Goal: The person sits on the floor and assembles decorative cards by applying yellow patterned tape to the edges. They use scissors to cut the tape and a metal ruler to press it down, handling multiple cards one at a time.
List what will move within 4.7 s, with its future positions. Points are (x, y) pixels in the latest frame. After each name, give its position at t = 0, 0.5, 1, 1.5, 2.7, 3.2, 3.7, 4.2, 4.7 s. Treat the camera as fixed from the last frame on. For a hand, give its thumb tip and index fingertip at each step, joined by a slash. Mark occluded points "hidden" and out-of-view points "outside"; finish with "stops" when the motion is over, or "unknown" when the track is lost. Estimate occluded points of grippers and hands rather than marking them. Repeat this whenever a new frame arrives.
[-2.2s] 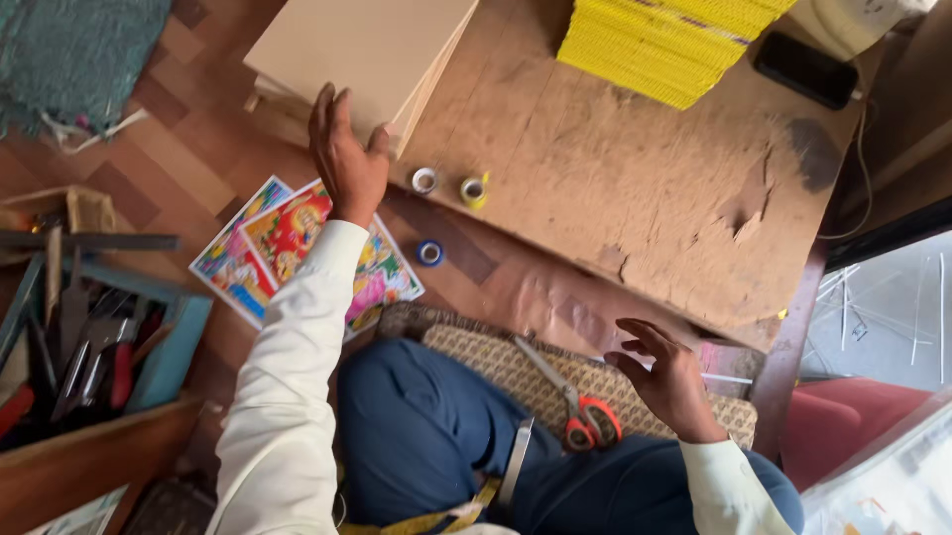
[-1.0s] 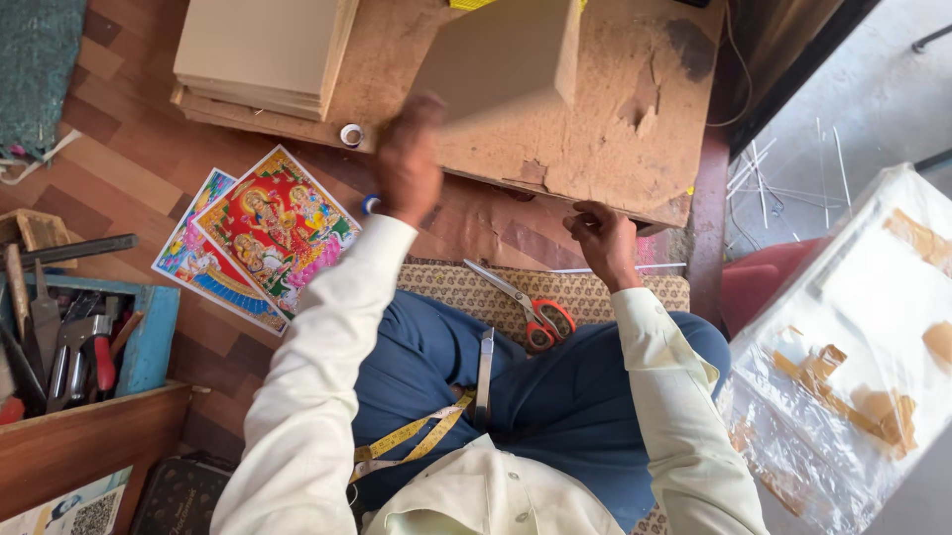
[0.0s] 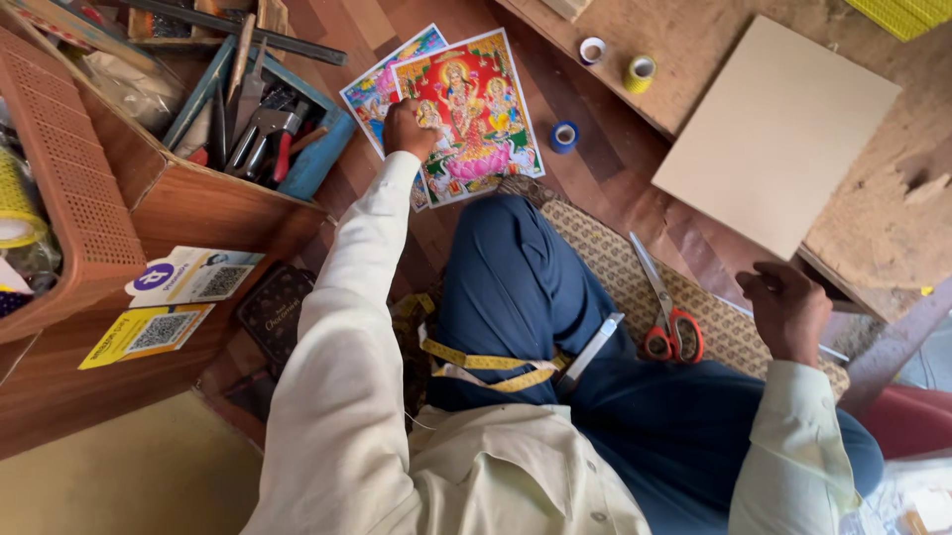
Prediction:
red three-deity picture print: (466, 116) (475, 140) (472, 137) (512, 12) (785, 155) (772, 155) (758, 155) (759, 165) (763, 180)
orange-handled scissors: (666, 309) (666, 309) (666, 309) (666, 309) (666, 309) (666, 309) (666, 309) (666, 309) (695, 325)
left hand: (444, 129)/(420, 96) (427, 107)/(409, 60) (422, 91)/(404, 60) (481, 13)/(474, 5) (663, 225)/(687, 178) (661, 208)/(672, 185) (647, 208)/(657, 185) (666, 203)/(658, 171) (679, 190)/(673, 177)
right hand: (745, 275)/(757, 267) (757, 303)/(771, 298) (752, 300)/(766, 291) (746, 271)/(771, 255) (784, 262)/(803, 252) (760, 268)/(796, 250) (744, 269)/(779, 251) (738, 292)/(753, 295) (677, 351)/(703, 340)

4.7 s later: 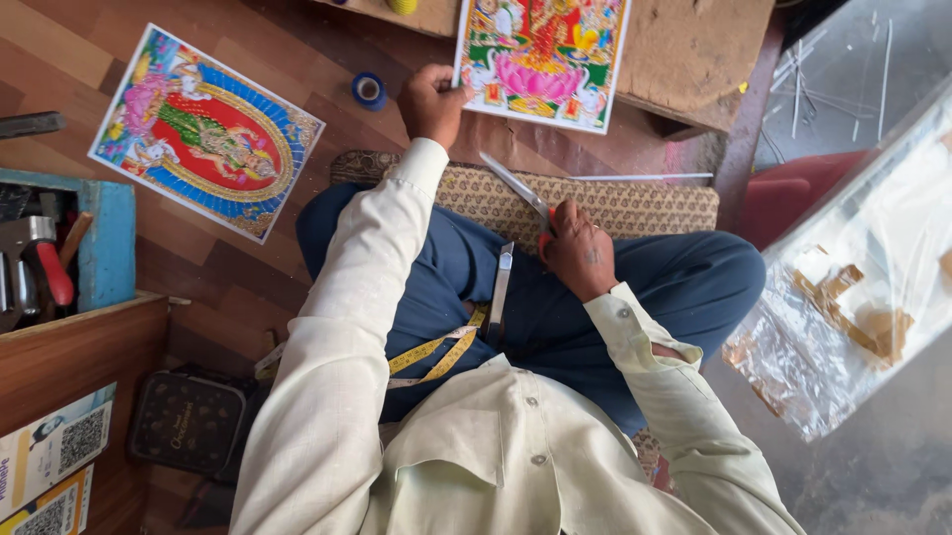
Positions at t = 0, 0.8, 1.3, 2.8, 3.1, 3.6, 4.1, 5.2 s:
red three-deity picture print: (543, 37) (510, 55) (532, 88) (536, 96) (537, 96) (536, 96) (557, 105) (574, 110)
orange-handled scissors: (541, 211) (580, 233) (574, 235) (578, 235) (577, 237) (575, 240) (590, 230) (608, 220)
left hand: (473, 83)/(461, 72) (482, 126)/(485, 128) (559, 160)/(559, 151) (565, 167)/(565, 157) (564, 167)/(565, 158) (564, 168)/(566, 161) (574, 184)/(576, 174) (579, 196)/(575, 185)
right hand: (546, 237)/(561, 217) (578, 239)/(557, 235) (573, 245)/(554, 237) (568, 244)/(558, 236) (564, 245)/(556, 237) (559, 249)/(557, 239) (578, 238)/(570, 232) (596, 223)/(586, 225)

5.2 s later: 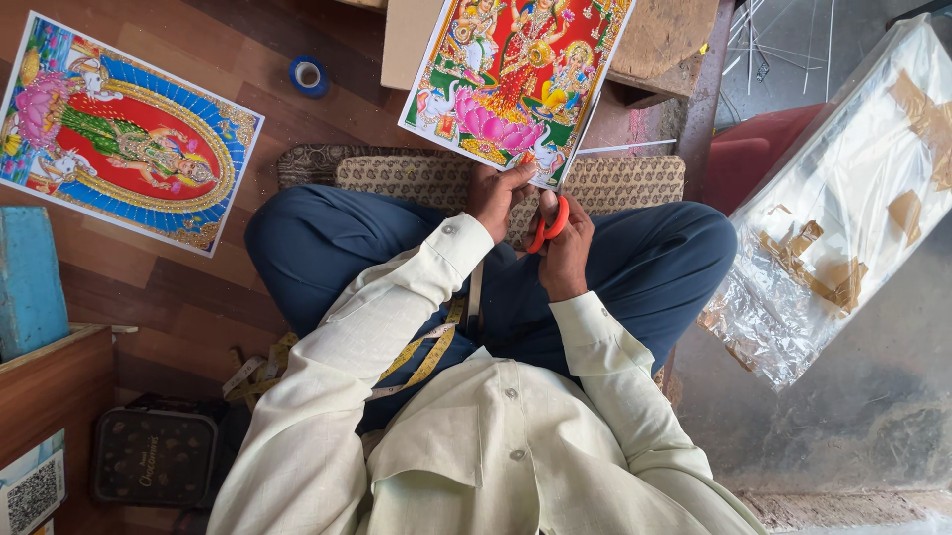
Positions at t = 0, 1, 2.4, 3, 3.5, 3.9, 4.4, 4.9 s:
red three-deity picture print: (518, 74) (520, 78) (526, 95) (524, 97) (497, 80) (473, 57) (475, 56) (478, 67)
orange-handled scissors: (561, 189) (571, 174) (598, 149) (599, 147) (601, 164) (587, 187) (563, 228) (552, 225)
left hand: (530, 166)/(526, 154) (530, 176)/(526, 158) (526, 195)/(529, 177) (522, 201)/(524, 182) (476, 174)/(466, 148) (388, 80)/(350, 45) (545, 133)/(546, 134) (544, 148)/(540, 142)
right hand: (550, 193)/(540, 196) (564, 176)/(551, 194) (596, 142)/(583, 164) (602, 139)/(587, 157) (597, 154)/(596, 157) (582, 190)/(568, 188) (570, 232)/(538, 235) (546, 237)/(530, 229)

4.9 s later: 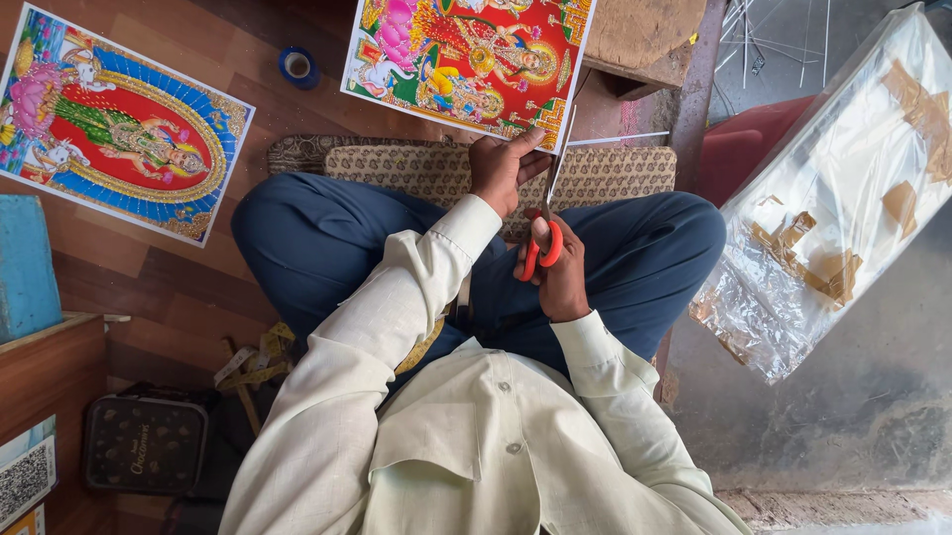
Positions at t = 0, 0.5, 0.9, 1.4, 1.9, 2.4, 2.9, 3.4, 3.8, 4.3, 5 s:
red three-deity picture print: (472, 51) (476, 55) (477, 54) (478, 54) (486, 59) (496, 59) (498, 66) (500, 72) (504, 73) (510, 78) (514, 85)
orange-handled scissors: (546, 208) (548, 208) (548, 207) (546, 213) (554, 195) (564, 199) (572, 188) (580, 177) (582, 176) (590, 170) (599, 164)
left hand: (538, 132)/(535, 127) (541, 136)/(538, 132) (541, 136)/(538, 132) (541, 138)/(539, 136) (544, 147)/(541, 140) (554, 151)/(551, 142) (555, 161)/(553, 148) (554, 168)/(546, 152) (557, 171)/(552, 159) (559, 177)/(553, 163) (559, 186)/(555, 168)
right hand: (540, 219)/(525, 213) (538, 218)/(527, 213) (535, 220)/(526, 213) (531, 224)/(525, 216) (547, 200)/(534, 208) (556, 204)/(545, 213) (570, 189)/(551, 200) (580, 176)/(561, 192) (580, 179)/(562, 197) (587, 165)/(568, 180) (597, 157)/(579, 172)

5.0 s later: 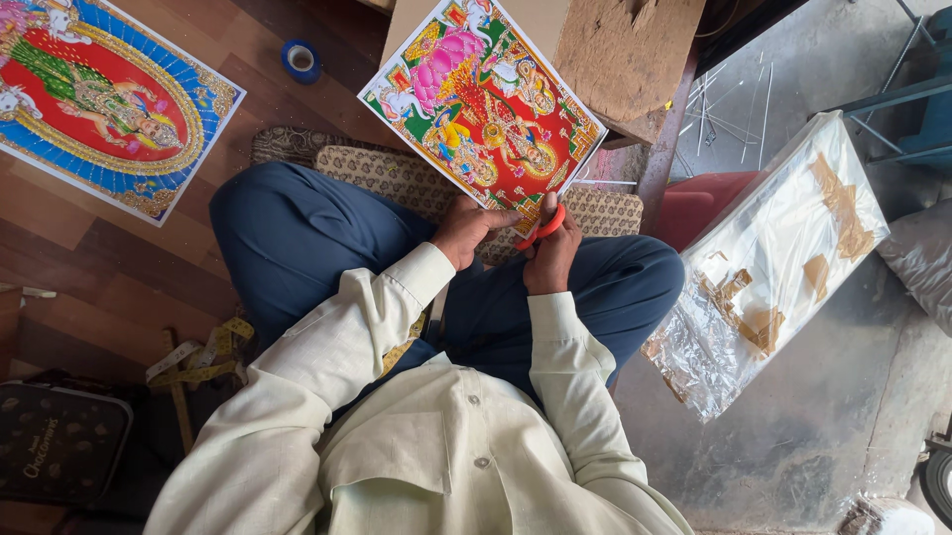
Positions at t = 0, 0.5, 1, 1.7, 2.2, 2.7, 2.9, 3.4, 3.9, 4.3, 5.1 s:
red three-deity picture print: (483, 113) (481, 108) (496, 77) (472, 75) (473, 82) (472, 82) (472, 81) (470, 83) (480, 91) (482, 88) (491, 92)
orange-handled scissors: (556, 201) (556, 201) (556, 203) (513, 245) (505, 248) (503, 247) (503, 246) (500, 248) (511, 231) (510, 231) (523, 216)
left hand: (516, 216)/(515, 198) (506, 215)/(506, 194) (415, 122)/(390, 98) (478, 160)/(480, 157) (493, 165)/(494, 162) (493, 167)/(495, 162) (492, 168)/(493, 163) (490, 167)/(491, 163) (492, 179)/(493, 173) stops
right hand: (555, 193)/(536, 205) (557, 192)/(541, 208) (553, 198)/(539, 207) (517, 252)/(488, 251) (504, 253)/(482, 253) (496, 253)/(482, 246) (493, 253)/(483, 246) (487, 257)/(480, 247) (506, 235)/(491, 238) (502, 238)/(488, 236) (523, 217)/(504, 231)

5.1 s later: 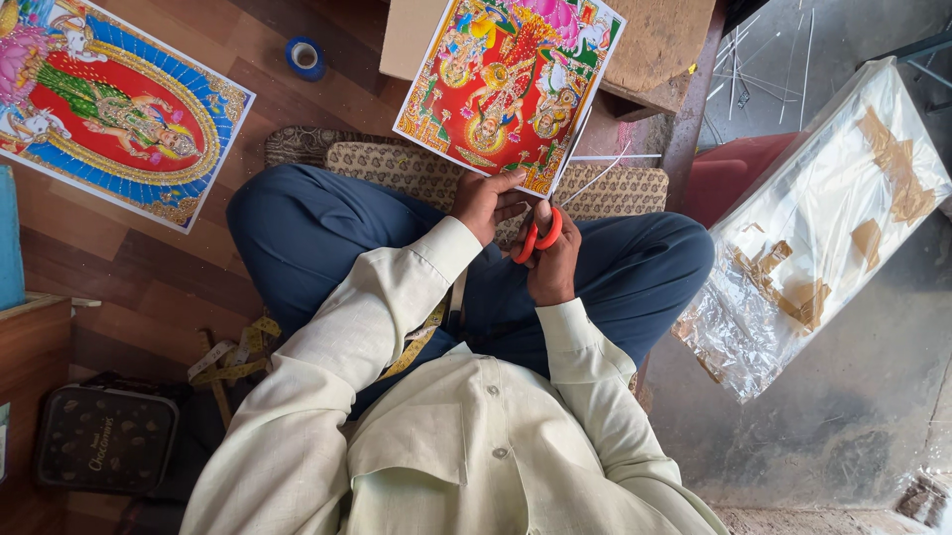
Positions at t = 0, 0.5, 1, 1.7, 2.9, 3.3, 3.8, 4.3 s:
red three-deity picture print: (510, 77) (507, 80) (507, 86) (510, 91) (514, 98) (515, 98) (512, 102) (490, 63)
orange-handled scissors: (549, 201) (546, 206) (558, 188) (571, 173) (585, 163) (590, 150) (591, 151) (532, 246)
left hand: (519, 172)/(520, 164) (518, 175)/(516, 166) (520, 185)/(518, 172) (518, 192)/(516, 175) (520, 200)/(519, 192) (518, 202)/(519, 192) (510, 205)/(510, 193) (477, 156)/(458, 128)
right hand: (549, 202)/(531, 217) (542, 206)/(530, 215) (559, 186)/(540, 199) (574, 169)/(552, 184) (587, 153)/(571, 175) (590, 140)/(575, 160) (592, 139)/(576, 154) (515, 246)/(534, 232)

